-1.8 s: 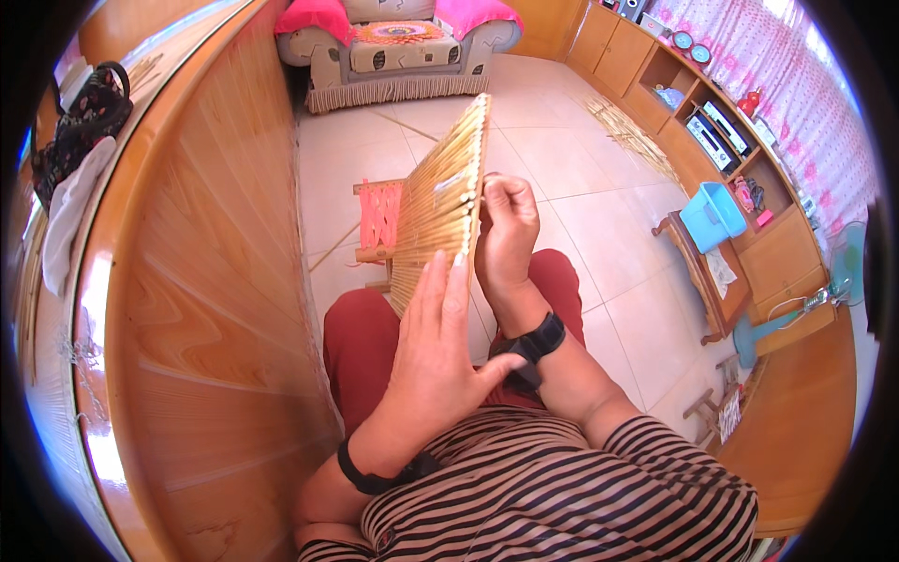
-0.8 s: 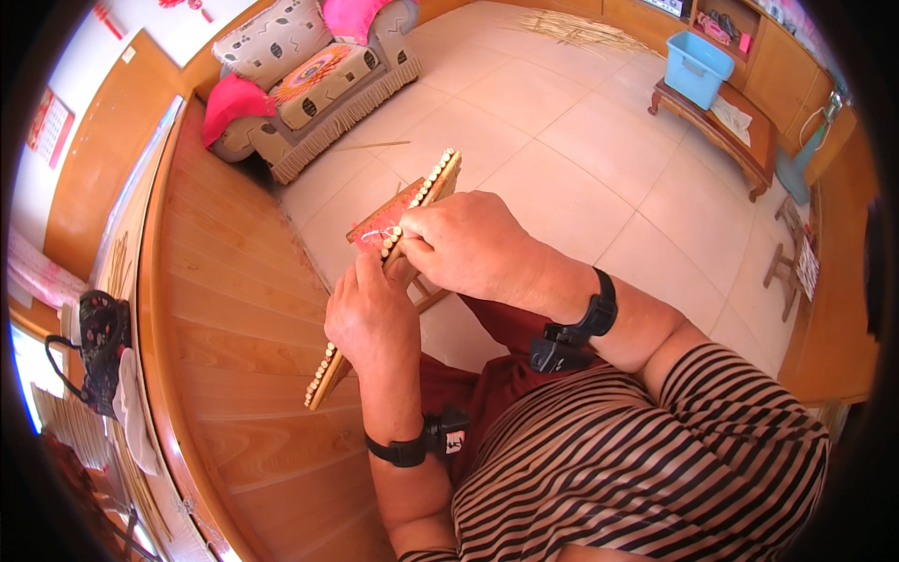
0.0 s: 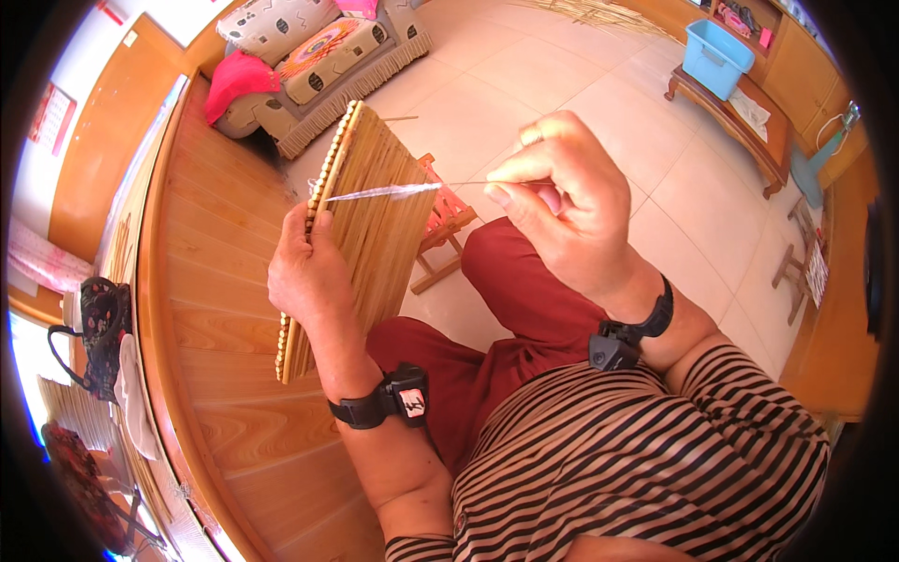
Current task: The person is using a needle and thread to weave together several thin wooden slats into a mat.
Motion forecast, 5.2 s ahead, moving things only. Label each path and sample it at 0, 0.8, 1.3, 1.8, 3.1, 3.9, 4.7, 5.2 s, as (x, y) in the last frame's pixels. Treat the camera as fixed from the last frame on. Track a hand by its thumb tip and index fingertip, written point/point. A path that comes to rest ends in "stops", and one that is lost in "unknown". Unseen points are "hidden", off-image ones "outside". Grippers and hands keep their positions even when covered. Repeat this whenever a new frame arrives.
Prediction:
wooden slat mat: (365, 232) (358, 232) (376, 221) (366, 215) (350, 232) stops
needle with white thread: (457, 184) (506, 273) (538, 276) (493, 286) (333, 204) (328, 206) (332, 206) (337, 208)
left hand: (321, 210)/(309, 206) (322, 198)/(308, 196) (346, 198)/(331, 190) (326, 183)/(311, 171) (299, 219)/(295, 212) stops
right hand: (490, 188)/(503, 190) (510, 266)/(522, 278) (539, 255)/(541, 268) (483, 270)/(489, 282) (363, 215)/(355, 209) (360, 217)/(348, 211) (363, 217)/(350, 210) (363, 218)/(340, 203)

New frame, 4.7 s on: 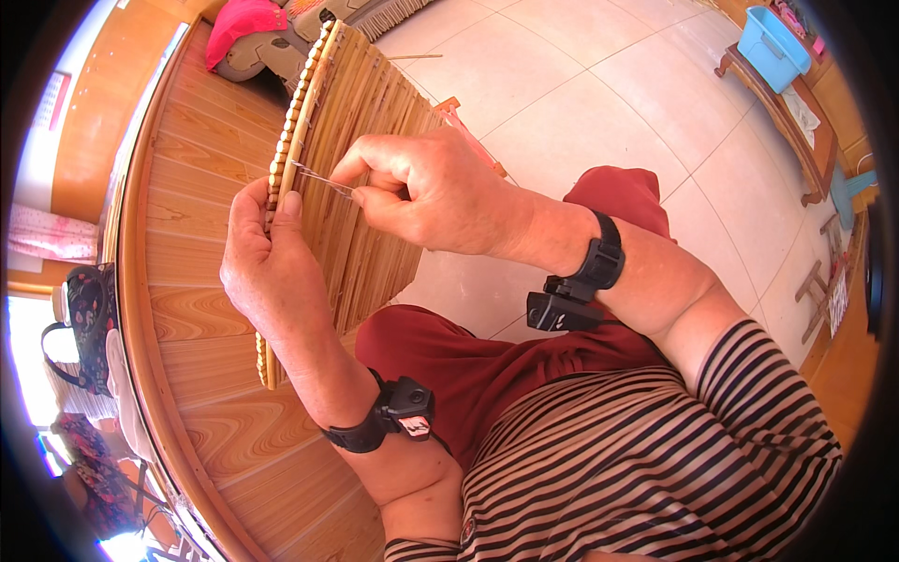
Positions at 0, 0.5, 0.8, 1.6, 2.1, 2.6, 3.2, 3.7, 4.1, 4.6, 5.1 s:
needle with white thread: (323, 180) (329, 182) (334, 180) (334, 182) (334, 184) (338, 183) (336, 187) (337, 187) (342, 186) (343, 185) (336, 185)
left hand: (283, 194)/(277, 184) (288, 194)/(280, 186) (291, 191)/(283, 183) (288, 194)/(280, 186) (289, 194)/(279, 186) (292, 193)/(280, 184) (292, 196)/(281, 185) (294, 193)/(282, 186) (295, 191)/(284, 183) (303, 194)/(288, 180) (303, 203)/(284, 172)
right hand: (366, 194)/(348, 184) (367, 197)/(334, 174) (370, 200)/(330, 168) (374, 198)/(331, 172) (381, 196)/(339, 176) (377, 197)/(333, 173) (380, 205)/(333, 181) (381, 202)/(328, 174) (378, 199)/(325, 173) (376, 198)/(339, 173) (364, 199)/(341, 182)

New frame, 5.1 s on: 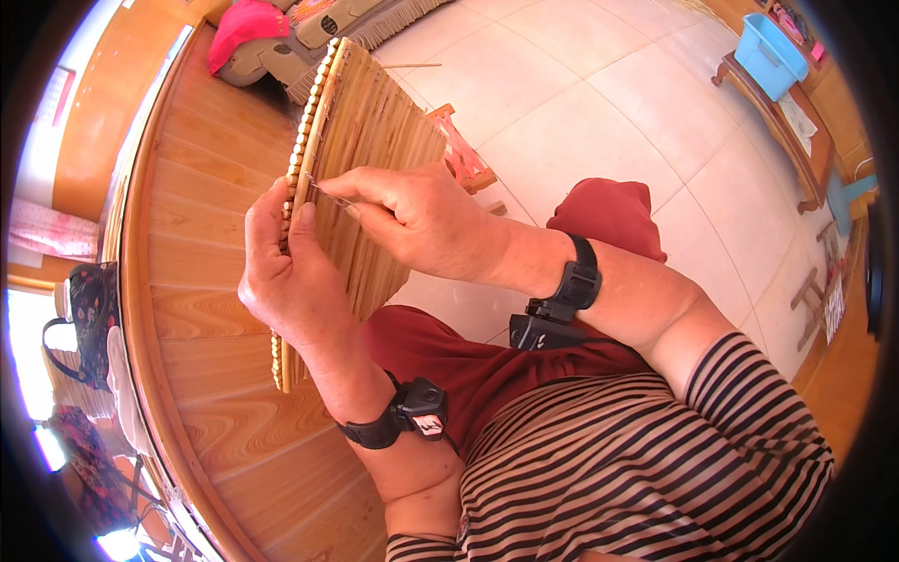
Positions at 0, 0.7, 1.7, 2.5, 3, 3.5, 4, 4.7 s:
wooden slat mat: (354, 222) (365, 222) (379, 222) (400, 228) (407, 221) (410, 224) (406, 244) (417, 237)
needle with white thread: (332, 195) (336, 195) (322, 165) hidden hidden hidden hidden hidden
left hand: (300, 212)/(283, 182) (312, 218)/(294, 187) (324, 207)/(313, 172) (436, 292)/(440, 278) (434, 280)/(443, 273) (436, 273)/(442, 275) (420, 271)/(442, 273) (423, 274)/(451, 271)
right hand: (357, 209)/(336, 192) (356, 203)/(349, 209) (350, 185)/(371, 190) (483, 228)/(474, 227) (489, 234)/(485, 230) (467, 264)/(461, 268) (447, 275)/(447, 287) (454, 272)/(457, 282)

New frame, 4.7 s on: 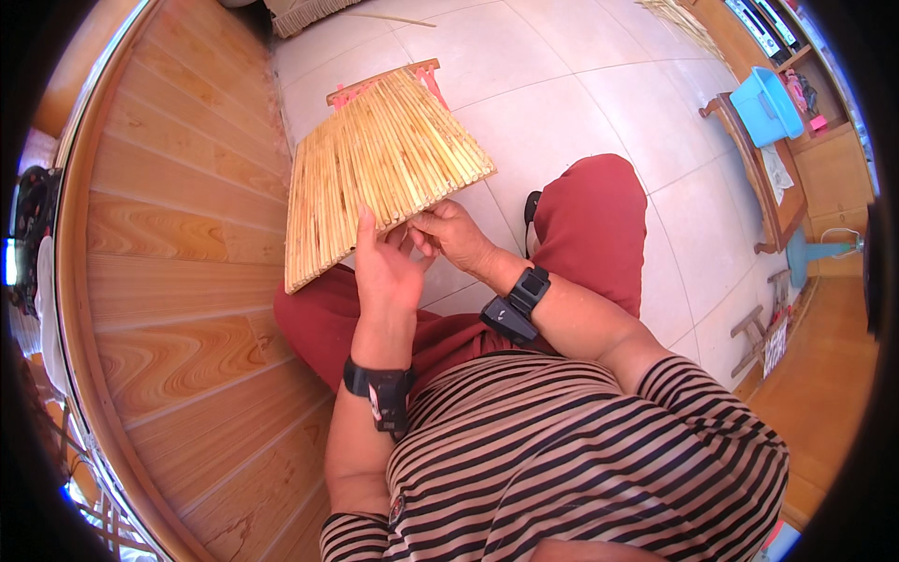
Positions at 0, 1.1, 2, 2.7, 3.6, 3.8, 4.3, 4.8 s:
wooden slat mat: (377, 166) (380, 158) (387, 161) (384, 148) (359, 157) (395, 145) stops
left hand: (375, 207)/(406, 211) (409, 211)/(421, 156) (427, 216)/(442, 173) (395, 226)/(410, 231) (350, 249)/(367, 238) (373, 233)/(385, 227) (392, 242)/(392, 238) (375, 252)/(380, 246)
right hand: (409, 213)/(410, 225) (444, 170)/(442, 165) (460, 162)/(451, 156) (430, 222)/(421, 224) (421, 208)/(417, 204) (440, 219)/(438, 222) (421, 203)/(425, 201) (420, 275)/(418, 279)

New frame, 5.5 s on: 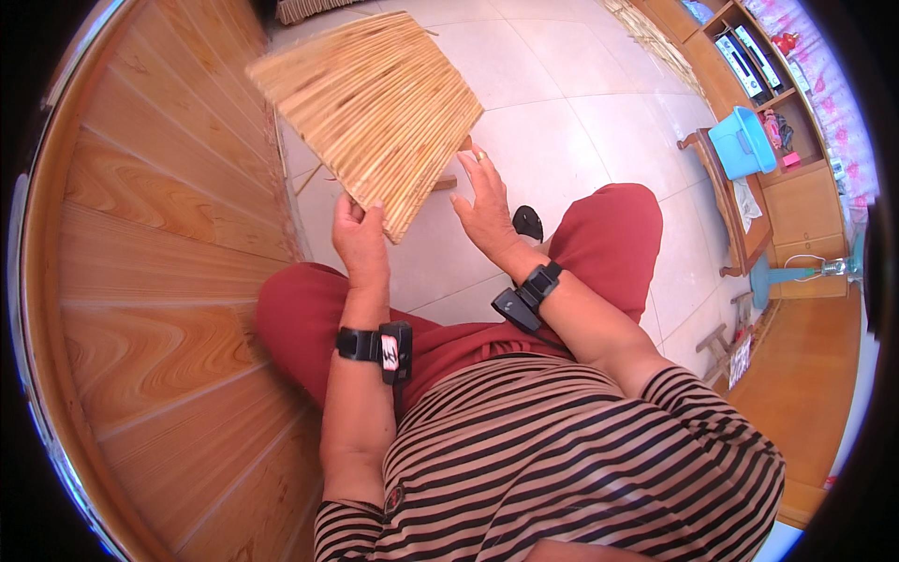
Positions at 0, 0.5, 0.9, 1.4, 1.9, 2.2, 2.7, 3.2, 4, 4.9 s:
wooden slat mat: (377, 112) (442, 217) (433, 212) (398, 234) (391, 242) (386, 247) (380, 249) (378, 249) (391, 245) (377, 246)
needle with white thread: hidden (420, 190) (414, 195) (411, 209) (407, 229) (391, 244) (392, 261) (490, 186) (547, 169) (517, 255)
left hand: (376, 201)/(366, 183) (401, 233)/(399, 210) (390, 237)/(389, 207) (384, 287)/(370, 265) (386, 198)/(400, 202) (371, 218)/(373, 232) (380, 263)/(375, 243) (335, 245)/(347, 225) (402, 192)/(346, 149) (412, 300)/(360, 250)
right hand: (459, 195)/(467, 153) (428, 196)/(430, 180) (425, 206)/(420, 193) (388, 233)/(401, 220) (408, 239)/(417, 232) (388, 257)/(402, 260) (392, 267)/(404, 265) (492, 181)/(497, 186) (529, 198)/(515, 210) (517, 238)/(510, 238)

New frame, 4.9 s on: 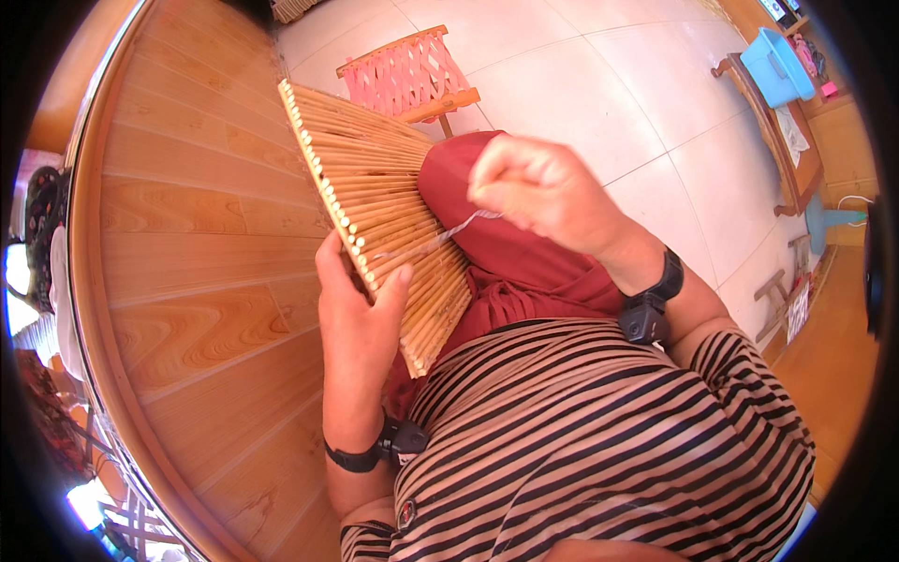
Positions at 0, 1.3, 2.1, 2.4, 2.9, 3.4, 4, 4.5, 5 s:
wooden slat mat: (382, 218) (372, 225) (367, 234) (370, 237) (374, 231) (364, 231) (364, 230) (362, 233) (354, 226)
needle with white thread: (471, 211) (374, 263) (373, 247) (373, 250) (379, 244) (362, 243) (337, 247) (330, 246) (309, 260)
left hand: (401, 265)/(350, 226) (376, 293)/(361, 273) (383, 286)/(364, 270) (389, 284)/(368, 279) (392, 282)/(373, 275) (388, 277)/(365, 279) (388, 272)/(363, 261) (386, 270)/(356, 247) (388, 271)/(353, 248)
right hand: (480, 193)/(474, 194) (409, 259)/(368, 260) (398, 249)/(370, 250) (393, 247)/(378, 247) (411, 235)/(404, 237) (384, 235)/(376, 233) (382, 236)/(368, 217) (377, 233)/(356, 214) (341, 263)/(324, 233)

